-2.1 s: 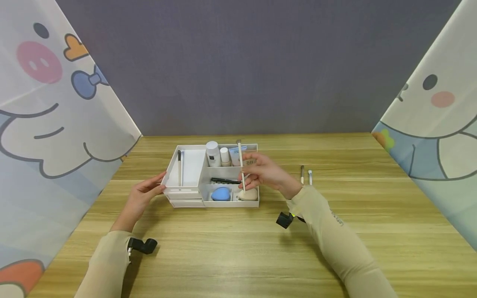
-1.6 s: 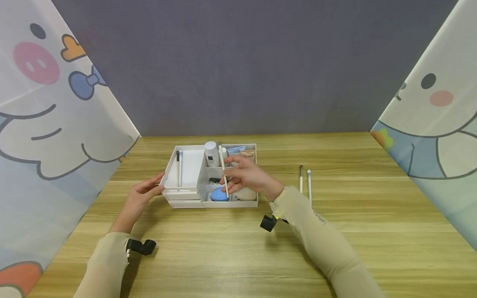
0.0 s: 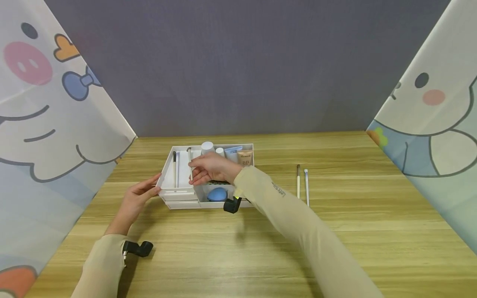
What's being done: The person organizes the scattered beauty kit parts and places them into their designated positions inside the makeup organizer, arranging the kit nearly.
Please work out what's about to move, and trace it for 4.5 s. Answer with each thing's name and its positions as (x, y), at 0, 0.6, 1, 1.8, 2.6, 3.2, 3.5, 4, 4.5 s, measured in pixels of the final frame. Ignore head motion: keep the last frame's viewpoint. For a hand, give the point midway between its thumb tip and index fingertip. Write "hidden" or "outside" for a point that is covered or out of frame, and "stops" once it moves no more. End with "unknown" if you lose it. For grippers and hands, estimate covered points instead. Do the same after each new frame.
right hand: (184, 168) (184, 168) (188, 163) (206, 170) (240, 175) (265, 181) (276, 182) (293, 182) (305, 182)

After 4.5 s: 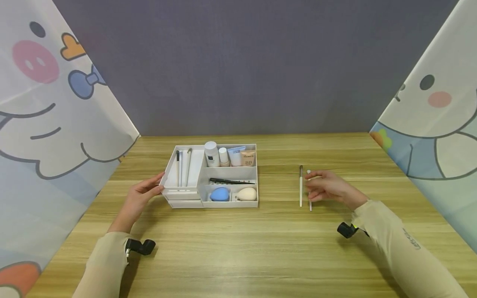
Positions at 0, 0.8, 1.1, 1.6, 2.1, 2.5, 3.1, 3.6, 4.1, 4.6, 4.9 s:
white and light blue makeup brush: (310, 190) (309, 189) (310, 189) (311, 189) (312, 189) (315, 187) (314, 183) (309, 180) (302, 178) (293, 176) (287, 175)
right hand: (308, 183) (310, 186) (309, 188) (311, 191) (314, 192) (313, 185) (313, 179) (309, 175) (302, 173) (293, 172) (288, 171)

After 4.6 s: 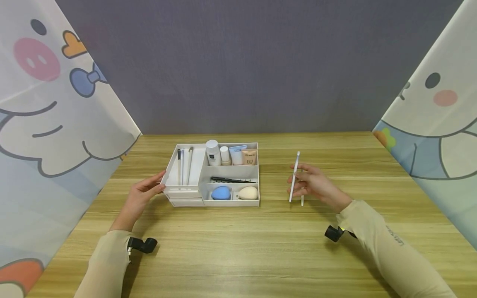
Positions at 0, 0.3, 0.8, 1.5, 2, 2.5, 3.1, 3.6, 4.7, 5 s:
white and light blue makeup brush: (294, 176) (289, 175) (278, 174) (263, 173) (250, 172) (236, 169) (225, 163) (215, 159) (199, 156) (198, 158)
right hand: (295, 171) (289, 171) (278, 169) (262, 168) (249, 168) (234, 163) (221, 158) (210, 152) (193, 153) (190, 156)

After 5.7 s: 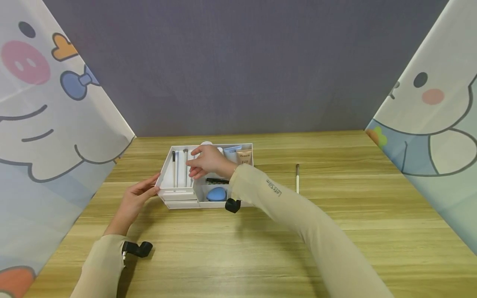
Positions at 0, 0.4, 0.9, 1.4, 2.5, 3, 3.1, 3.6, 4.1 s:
right hand: (184, 161) (185, 161) (192, 166) (220, 169) (273, 182) (292, 182) (294, 183) (299, 186) (297, 188)

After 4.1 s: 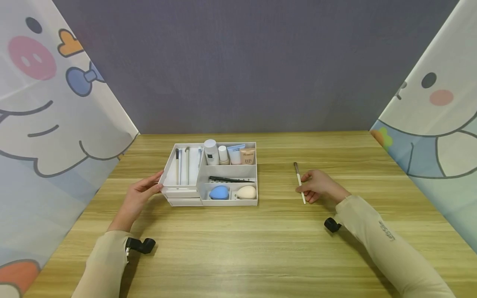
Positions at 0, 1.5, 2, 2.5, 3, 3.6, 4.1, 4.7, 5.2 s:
cream makeup brush with dark brown tip: (300, 183) (301, 178) (298, 174) (291, 173) (283, 174) (274, 174) (263, 176) (249, 176) (235, 179)
right hand: (301, 188) (303, 182) (299, 180) (292, 179) (286, 180) (276, 181) (266, 181) (249, 183) (235, 186)

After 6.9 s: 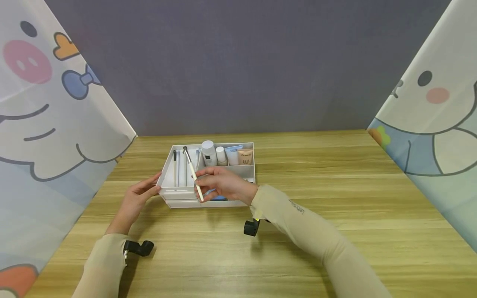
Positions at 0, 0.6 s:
cream makeup brush with dark brown tip: (194, 174) (192, 163)
right hand: (191, 182) (188, 170)

